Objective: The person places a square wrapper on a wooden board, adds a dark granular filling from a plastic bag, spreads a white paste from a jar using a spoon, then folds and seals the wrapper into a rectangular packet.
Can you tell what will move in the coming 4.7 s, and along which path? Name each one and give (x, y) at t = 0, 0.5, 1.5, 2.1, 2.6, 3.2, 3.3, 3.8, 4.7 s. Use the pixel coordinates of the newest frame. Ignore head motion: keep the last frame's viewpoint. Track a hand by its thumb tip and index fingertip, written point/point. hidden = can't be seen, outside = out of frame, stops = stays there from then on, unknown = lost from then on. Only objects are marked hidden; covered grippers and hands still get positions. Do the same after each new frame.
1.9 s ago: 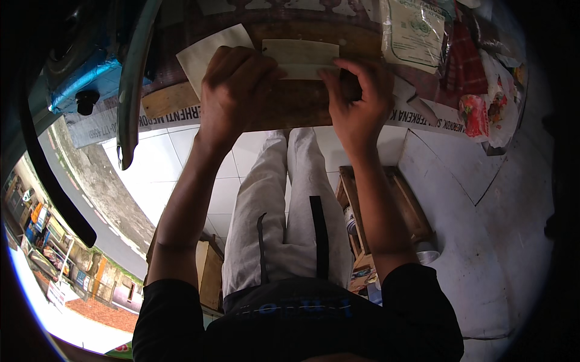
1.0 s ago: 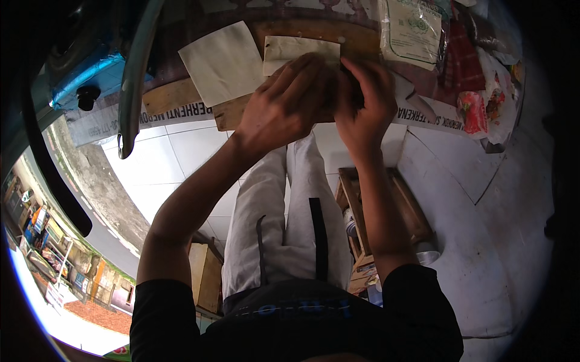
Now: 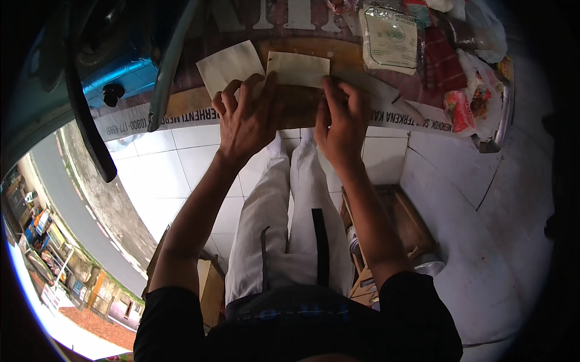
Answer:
left hand: (278, 105)/(274, 77) (267, 94)/(269, 74) (292, 102)/(298, 79) (298, 105)/(297, 80) (291, 104)/(295, 81) (282, 88)/(279, 81) (281, 85)/(277, 79) (277, 80)/(273, 64) (278, 82)/(279, 70)
right hand: (323, 106)/(326, 79) (319, 98)/(329, 76) (310, 90)/(308, 77) (310, 94)/(309, 83) (317, 93)/(317, 81) (318, 90)/(321, 82) (319, 89)/(323, 80) (323, 77)/(333, 66) (318, 86)/(324, 74)

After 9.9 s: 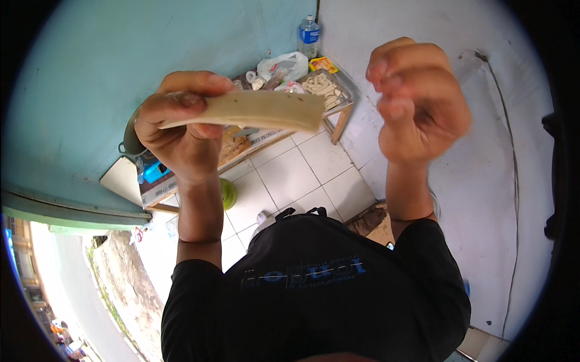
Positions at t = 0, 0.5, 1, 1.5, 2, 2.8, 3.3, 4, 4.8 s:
folded pastry wrapper with filling: (249, 110) (189, 82) (231, 37) (255, 20) (219, 20) (154, 62) (149, 66) (135, 76) (125, 81)
left hand: (208, 139)/(193, 109) (179, 89)/(167, 86) (223, 41)/(216, 39) (248, 25)/(241, 22) (207, 33)/(201, 25) (144, 74)/(142, 65) (142, 78)/(136, 70) (125, 95)/(121, 79) (114, 100)/(113, 84)
right hand: (370, 96)/(376, 80) (297, 72)/(299, 70) (298, 87)/(297, 86) (280, 32)/(281, 15) (233, 29)/(245, 12) (164, 86)/(178, 51) (157, 82)/(176, 57) (148, 87)/(165, 56) (137, 80)/(153, 64)

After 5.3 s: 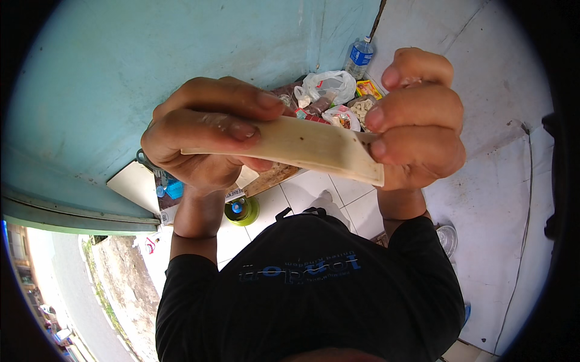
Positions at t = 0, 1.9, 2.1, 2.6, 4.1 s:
folded pastry wrapper with filling: (295, 145) (335, 142) (336, 132) (390, 150) (519, 292)
left hand: (264, 177)/(242, 134) (335, 185)/(307, 134) (337, 176)/(304, 125) (380, 167)/(382, 136) (511, 300)/(523, 304)
right hand: (334, 156)/(371, 142) (340, 185)/(390, 131) (327, 175)/(370, 116) (362, 183)/(413, 139) (519, 272)/(532, 272)

